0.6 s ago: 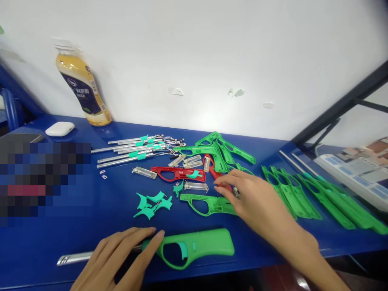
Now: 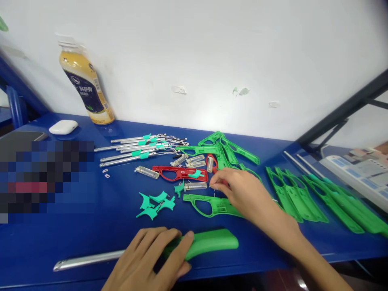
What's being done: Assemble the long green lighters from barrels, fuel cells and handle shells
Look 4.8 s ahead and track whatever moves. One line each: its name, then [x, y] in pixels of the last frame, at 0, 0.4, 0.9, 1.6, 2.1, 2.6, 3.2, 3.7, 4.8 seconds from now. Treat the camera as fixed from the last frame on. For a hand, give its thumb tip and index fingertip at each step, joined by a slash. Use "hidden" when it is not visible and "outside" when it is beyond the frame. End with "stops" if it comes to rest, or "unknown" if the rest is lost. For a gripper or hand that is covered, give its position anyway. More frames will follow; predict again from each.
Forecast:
long green lighter: [170, 249] [165, 242] [166, 244] [168, 245] [168, 245] [169, 244] [170, 243] stops
screwdriver with red and dark handle: hidden hidden hidden [274, 258] [288, 233] [285, 238] [283, 242] [296, 244] hidden
left hand: [179, 259]/[193, 235] [163, 246]/[190, 225] [167, 244]/[189, 220] unknown
right hand: [215, 183]/[213, 188] [220, 180]/[217, 184] [219, 183]/[219, 188] [231, 244]/[229, 259] [374, 257]/[313, 247] [354, 266]/[336, 279] outside/[309, 270] unknown

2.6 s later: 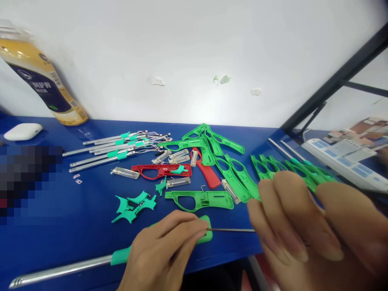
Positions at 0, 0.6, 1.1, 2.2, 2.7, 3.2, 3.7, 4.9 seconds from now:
screwdriver with red and dark handle: [252, 230] [254, 232] [259, 237] hidden hidden [225, 216] hidden [226, 222]
left hand: [193, 231]/[210, 228] [195, 230]/[209, 236] [202, 236]/[212, 223] [201, 224]/[216, 214] [198, 243]/[208, 223] [193, 238]/[203, 225] [193, 240]/[203, 225] [196, 237]/[204, 226]
right hand: [308, 259]/[300, 266] [325, 278]/[278, 257] unknown

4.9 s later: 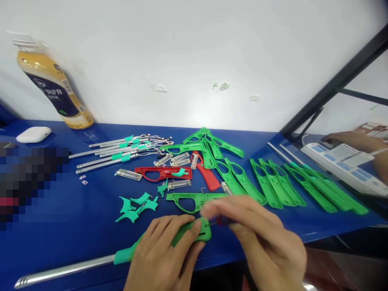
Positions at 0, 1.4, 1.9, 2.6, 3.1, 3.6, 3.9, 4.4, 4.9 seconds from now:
right hand: [222, 222]/[209, 208] [220, 227]/[218, 209] [222, 218]/[210, 200] [219, 215]/[217, 202] [221, 216]/[213, 195] [222, 225]/[218, 211] [221, 225]/[217, 208] [229, 232]/[206, 228] [225, 221]/[222, 209]

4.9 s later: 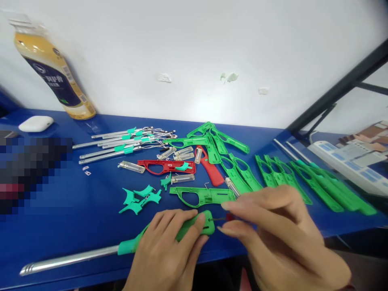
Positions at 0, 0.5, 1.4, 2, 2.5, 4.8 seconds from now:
long green lighter: [148, 237] [149, 237] [149, 237] [149, 237] [149, 238] [340, 195]
screwdriver with red and dark handle: [232, 217] [230, 221] [228, 230] [233, 220] [233, 217] hidden
right hand: [234, 217]/[234, 204] [233, 228]/[212, 218] [232, 230]/[214, 208] [236, 219]/[226, 203] [238, 217]/[241, 212] [356, 218]/[366, 219]

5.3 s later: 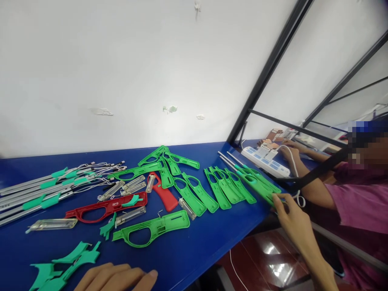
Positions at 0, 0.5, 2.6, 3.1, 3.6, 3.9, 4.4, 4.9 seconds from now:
long green lighter: [258, 184] [243, 174] stops
green handle shell half: [138, 170] [138, 170] hidden hidden [150, 289] stops
metal barrel with teal collar and wires: hidden hidden [22, 200] [49, 255] outside outside outside outside
right hand: [268, 198]/[273, 197] [249, 192]/[250, 190] unknown

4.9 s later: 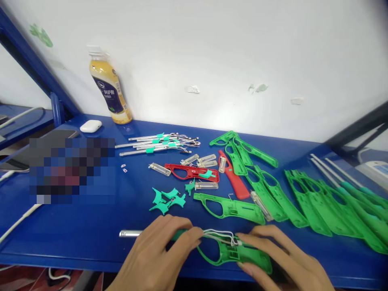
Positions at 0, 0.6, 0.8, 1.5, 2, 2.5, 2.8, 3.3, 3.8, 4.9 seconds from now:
metal barrel with teal collar and wires: [177, 235] [175, 237] [178, 237] [191, 212] [191, 213] [196, 216] [201, 217] [194, 216] [192, 215] [195, 208]
left hand: [187, 244]/[202, 234] [182, 242]/[198, 239] [187, 240]/[201, 233] [193, 214]/[211, 221] [185, 220]/[214, 225] [201, 221]/[216, 213] [202, 224]/[208, 212] [188, 221]/[213, 221] [180, 230]/[207, 220] [173, 216]/[206, 211]
right hand: [248, 262]/[239, 237] [247, 263]/[240, 238] [250, 264]/[247, 228] [232, 222]/[220, 218] [254, 222]/[222, 221] [229, 228]/[218, 206] [235, 220]/[223, 223] [241, 225]/[220, 212] [238, 225]/[221, 219] [241, 224]/[228, 207]

